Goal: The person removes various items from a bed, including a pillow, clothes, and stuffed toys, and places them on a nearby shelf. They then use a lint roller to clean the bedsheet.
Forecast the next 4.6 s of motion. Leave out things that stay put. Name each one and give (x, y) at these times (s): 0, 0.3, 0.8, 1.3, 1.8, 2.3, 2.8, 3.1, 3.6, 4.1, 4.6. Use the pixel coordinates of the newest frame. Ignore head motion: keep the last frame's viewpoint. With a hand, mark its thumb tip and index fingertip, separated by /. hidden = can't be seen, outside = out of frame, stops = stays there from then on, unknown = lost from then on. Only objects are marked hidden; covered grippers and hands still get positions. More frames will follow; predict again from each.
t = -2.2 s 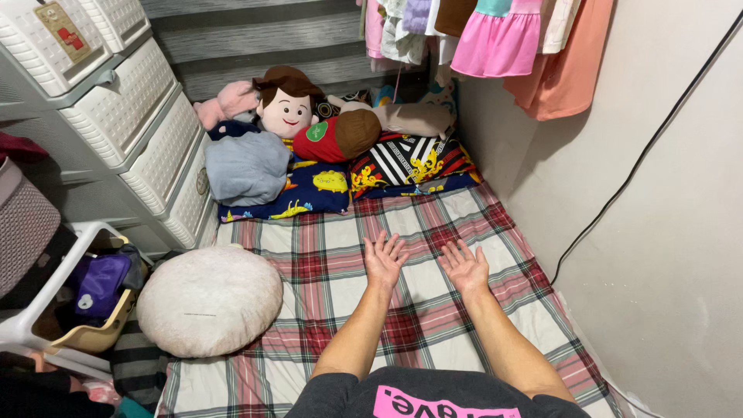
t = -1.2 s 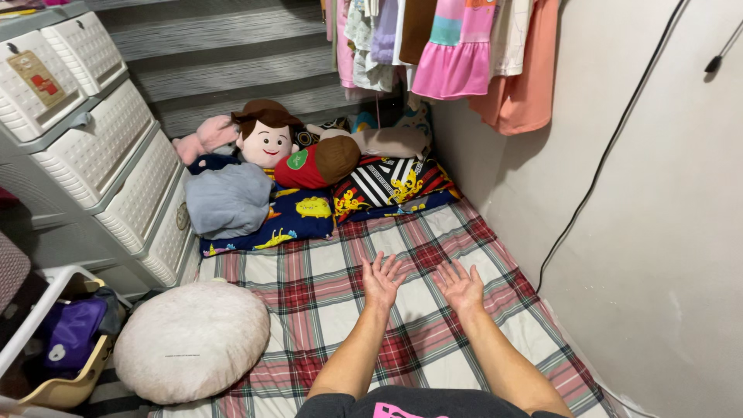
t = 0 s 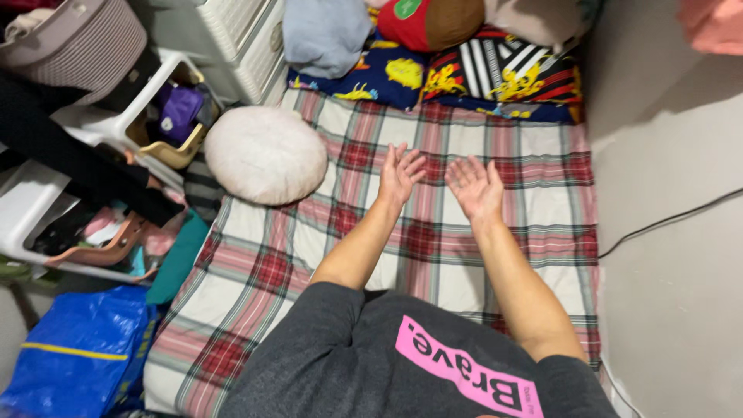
round pale pink cushion: (266, 154) (266, 154) (266, 154) (267, 150) (263, 149) (161, 271) (67, 351) (65, 355) (83, 353) (50, 389) (50, 389)
left hand: (388, 147)/(406, 144) (339, 124)/(355, 121) (239, 131)/(246, 136) (242, 164)/(221, 184) (234, 139)/(227, 139) (119, 322)/(112, 329) (80, 404)/outside (80, 342)/(41, 377) (75, 329)/(43, 353) (154, 234)/(151, 232) (276, 131)/(276, 128)
right hand: (493, 161)/(470, 156) (409, 119)/(391, 120) (307, 103)/(295, 111) (320, 109)/(308, 115) (311, 100)/(305, 108) (183, 188)/(178, 208) (19, 275)/(22, 261) (81, 321)/(56, 312) (89, 333)/(62, 326) (158, 239)/(154, 236) (299, 119)/(297, 122)

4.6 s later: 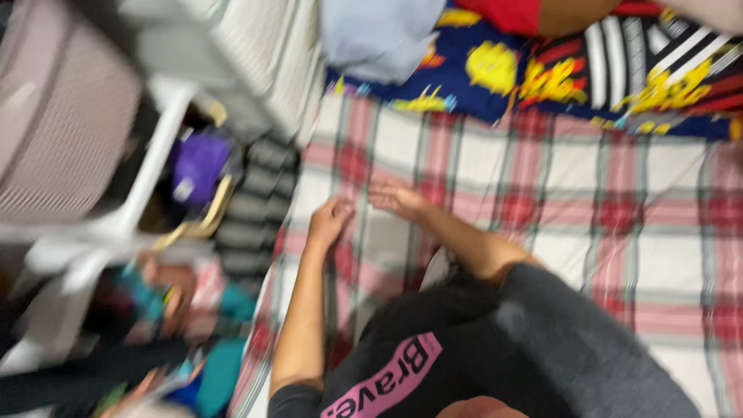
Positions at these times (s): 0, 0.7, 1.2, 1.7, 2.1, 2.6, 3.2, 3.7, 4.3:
light blue folded blanket: (377, 33) outside outside (389, 119) (333, 242) outside outside outside outside
left hand: (350, 211)/(346, 202) (377, 49)/(378, 66) (379, 55)/(385, 56) (393, 183)/(386, 180) (286, 289)/(261, 281) outside outside outside outside
right hand: (378, 187)/(370, 183) (440, 106)/(443, 81) (436, 98)/(440, 80) (423, 122)/(407, 127) (371, 195)/(358, 203) outside outside outside outside

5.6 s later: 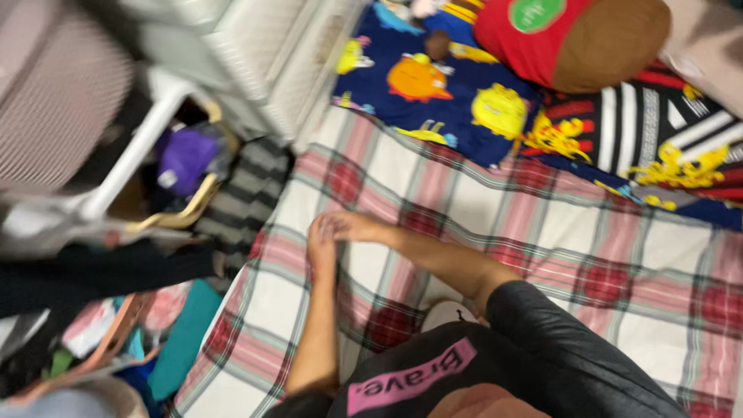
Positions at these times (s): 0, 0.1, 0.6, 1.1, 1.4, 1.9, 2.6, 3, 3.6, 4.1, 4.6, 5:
red and brown coffee cup plush: (571, 37) (571, 37) (571, 37) (571, 37) (576, 20) (553, 38) (497, 112) (501, 114) (405, 125) (271, 318) outside outside
long pale pink animal plush: (708, 46) (708, 46) (708, 46) (708, 46) (708, 46) (708, 46) (718, 13) (690, 33) (513, 35) (288, 286) (139, 379) outside
left hand: (331, 229)/(325, 215) (374, 197)/(367, 186) (435, 130)/(429, 118) (477, 117)/(473, 107) (499, 101)/(497, 91) (513, 99)/(501, 100) (500, 114)/(454, 106) (493, 115)/(458, 113) (391, 132)/(380, 125) (255, 349)/(244, 336) outside outside
right hand: (331, 237)/(319, 218) (371, 210)/(362, 189) (423, 146)/(424, 119) (508, 120)/(532, 100) (590, 59)/(640, 35) (579, 63)/(604, 36) (666, 59)/(691, 41) (666, 66)/(689, 50) (535, 106)/(535, 77) (387, 262)/(370, 233) (258, 308)/(230, 293) (161, 358)/(123, 352)

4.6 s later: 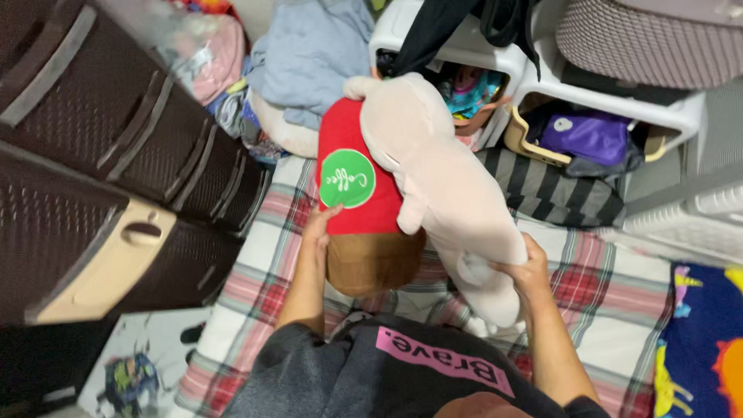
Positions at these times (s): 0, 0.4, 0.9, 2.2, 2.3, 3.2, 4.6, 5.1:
red and brown coffee cup plush: (365, 200) (322, 193) (182, 69) (196, 52) stops
long pale pink animal plush: (447, 192) (407, 156) (253, 69) outside outside (314, 3) stops
left hand: (341, 206)/(337, 191) (303, 194)/(290, 182) (202, 88)/(186, 79) outside outside (298, 13)/outside (649, 374)/(671, 365) outside
right hand: (492, 262)/(502, 234) (463, 203)/(462, 170) (286, 124)/(291, 97) (254, 2)/outside outside (319, 30)/(329, 1) (652, 369)/(677, 364) outside

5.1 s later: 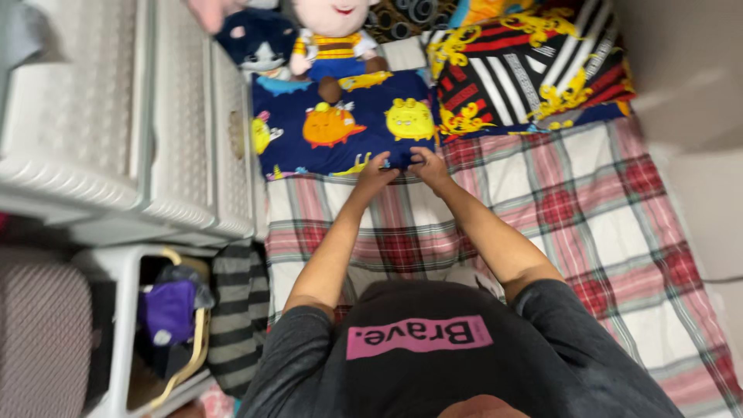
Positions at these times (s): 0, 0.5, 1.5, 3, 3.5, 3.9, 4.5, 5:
black, red and gold patterned pillow: (528, 72) (532, 51) (490, 48) outside outside outside outside outside
left hand: (397, 171)/(389, 153) (408, 152)/(395, 139) (457, 118)/(456, 126) outside outside outside outside outside
right hand: (407, 167)/(410, 148) (478, 105)/(481, 105) (524, 55)/(505, 50) outside outside outside outside outside

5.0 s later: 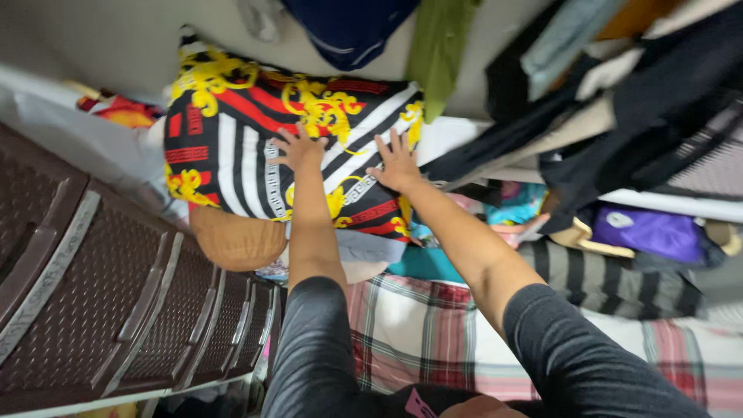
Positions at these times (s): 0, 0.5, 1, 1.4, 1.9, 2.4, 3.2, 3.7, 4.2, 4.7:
black, red and gold patterned pillow: (296, 139) (323, 159) stops
navy pillow with orange and yellow creatures: outside outside outside outside outside outside outside (431, 317) (262, 217) (287, 97)
left hand: (326, 139)/(297, 120) (475, 253)/(468, 227) (666, 417)/(671, 400) outside outside outside outside outside/(442, 408) (267, 397)/(216, 356) (228, 195)/(207, 177)
right hand: (369, 174)/(378, 136) (459, 275)/(466, 240) outside outside outside outside outside outside (475, 301)/(442, 295) (451, 164)/(427, 161)

